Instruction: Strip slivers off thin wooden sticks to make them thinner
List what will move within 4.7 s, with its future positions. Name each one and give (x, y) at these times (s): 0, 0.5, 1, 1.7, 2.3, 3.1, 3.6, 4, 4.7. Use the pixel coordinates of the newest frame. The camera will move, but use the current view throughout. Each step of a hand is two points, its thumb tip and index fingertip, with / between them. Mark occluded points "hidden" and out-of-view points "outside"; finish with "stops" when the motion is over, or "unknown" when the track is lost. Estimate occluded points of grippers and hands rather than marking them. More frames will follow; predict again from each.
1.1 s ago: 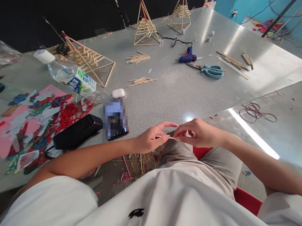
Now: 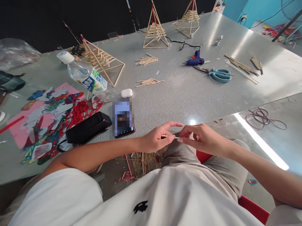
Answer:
thin wooden stick: (172, 137) (173, 138) (174, 138) (172, 141) (172, 140) (177, 135) (170, 130) (166, 124) (169, 122)
left hand: (176, 138)/(182, 127) (175, 138)/(183, 127) (176, 139)/(183, 128) (175, 142)/(182, 129) (175, 142)/(183, 129) (171, 133)/(181, 127) (179, 133)/(178, 132) (179, 130)/(177, 133) (175, 126)/(172, 136)
right hand: (178, 140)/(180, 139) (179, 143)/(182, 142) (182, 142)/(182, 144) (179, 144)/(182, 147) (179, 146)/(185, 147) (187, 134)/(184, 141) (183, 134)/(180, 141) (178, 135)/(176, 140) (176, 134)/(178, 131)

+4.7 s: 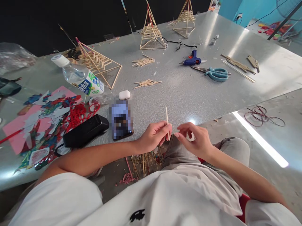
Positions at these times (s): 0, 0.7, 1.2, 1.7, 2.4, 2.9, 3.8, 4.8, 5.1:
thin wooden stick: (168, 122) (175, 128) (175, 129) (175, 130) (174, 130) (174, 130) (175, 128) stops
left hand: (173, 126)/(171, 137) (173, 130)/(173, 138) (176, 131)/(173, 140) (176, 131)/(175, 139) (176, 131)/(173, 139) (177, 131)/(170, 140) (174, 127)/(173, 138) (173, 128)/(176, 134) (174, 131)/(178, 136)
right hand: (174, 134)/(177, 132) (177, 126)/(179, 134) (177, 127)/(177, 136) (180, 128)/(178, 137) (179, 130)/(176, 136) (177, 130)/(177, 136) (175, 128)/(175, 134) (164, 151)/(165, 147) (188, 128)/(187, 135)

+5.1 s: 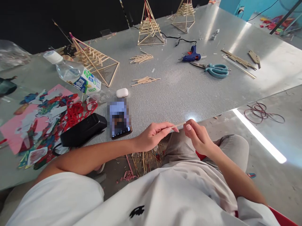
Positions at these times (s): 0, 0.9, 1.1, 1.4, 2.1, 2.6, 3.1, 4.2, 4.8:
left hand: (173, 129)/(177, 134) (173, 133)/(170, 140) (173, 132)/(169, 140) (173, 132)/(168, 140) (174, 127)/(172, 135) (174, 126)/(176, 129) (172, 124)/(175, 131) (174, 132)/(170, 139) (172, 132)/(173, 139)
right hand: (187, 126)/(186, 133) (182, 128)/(184, 135) (181, 128)/(183, 135) (180, 129)/(182, 136) (180, 123)/(175, 123) (178, 126)/(173, 127) (179, 135)/(178, 137) (180, 131)/(180, 138) (179, 133)/(176, 138)

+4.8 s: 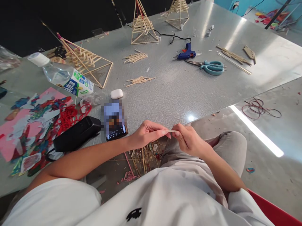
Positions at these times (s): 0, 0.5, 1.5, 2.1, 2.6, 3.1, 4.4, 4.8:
thin wooden stick: (170, 131) (169, 130) (169, 128) (168, 129) (171, 128) (168, 136) hidden (168, 125)
left hand: (167, 133)/(169, 140) (169, 131)/(171, 138) (170, 130)/(174, 135) (171, 132)/(176, 136) (168, 130)/(174, 135) (166, 143)/(164, 146) unknown
right hand: (174, 134)/(172, 138) (176, 132)/(171, 137) (178, 129)/(171, 124) (173, 129)/(169, 131) (190, 121)/(180, 119) (186, 107)/(180, 117) (123, 108)/(124, 109) (124, 106)/(124, 108)

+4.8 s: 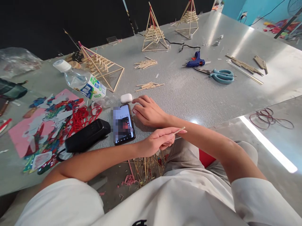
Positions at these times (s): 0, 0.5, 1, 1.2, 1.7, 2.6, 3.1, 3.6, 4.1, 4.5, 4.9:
thin wooden stick: (176, 132) (176, 139) (176, 148) (175, 148) (173, 133) (176, 136) (175, 139) (175, 137) (176, 140) (174, 146) (176, 144)
left hand: (177, 136)/(186, 131) (178, 141)/(184, 144) (178, 149)/(179, 157) (181, 150)/(179, 157) (182, 136)/(185, 138) (179, 139)/(181, 142) (178, 141)/(183, 142) (177, 138)/(184, 137) (178, 142)/(178, 148) (179, 148)/(178, 154) (180, 147)/(180, 151)
right hand: (133, 111)/(133, 112) (134, 111)/(134, 112) (134, 109)/(134, 111) (145, 102)/(144, 111) (181, 133)/(174, 135) (185, 136)/(181, 139) (183, 138)/(183, 141) (188, 136)/(182, 137) (176, 149)/(183, 157) (186, 147)/(186, 156) (189, 145)/(185, 143)

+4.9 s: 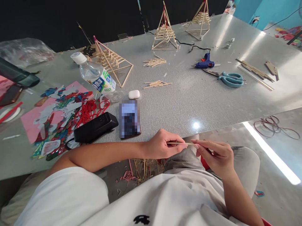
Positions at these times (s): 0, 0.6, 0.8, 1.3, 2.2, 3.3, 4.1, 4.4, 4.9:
thin wooden stick: (181, 143) (182, 147) (182, 148) (182, 150) (185, 150) (184, 149) (183, 146) stops
left hand: (186, 147)/(185, 150) (186, 150)/(184, 154) (186, 150)/(184, 154) (186, 152)/(183, 157) (187, 151)/(177, 161) (186, 151)/(188, 154) (186, 148)/(189, 150) (186, 147)/(188, 151) (187, 147)/(184, 152)
right hand: (195, 145)/(190, 143) (193, 149)/(196, 152) (193, 150)/(197, 153) (194, 152)/(195, 155) (200, 153)/(194, 155) (198, 150)/(192, 153) (195, 150)/(194, 156) (198, 148)/(192, 150) (194, 145)/(190, 145)

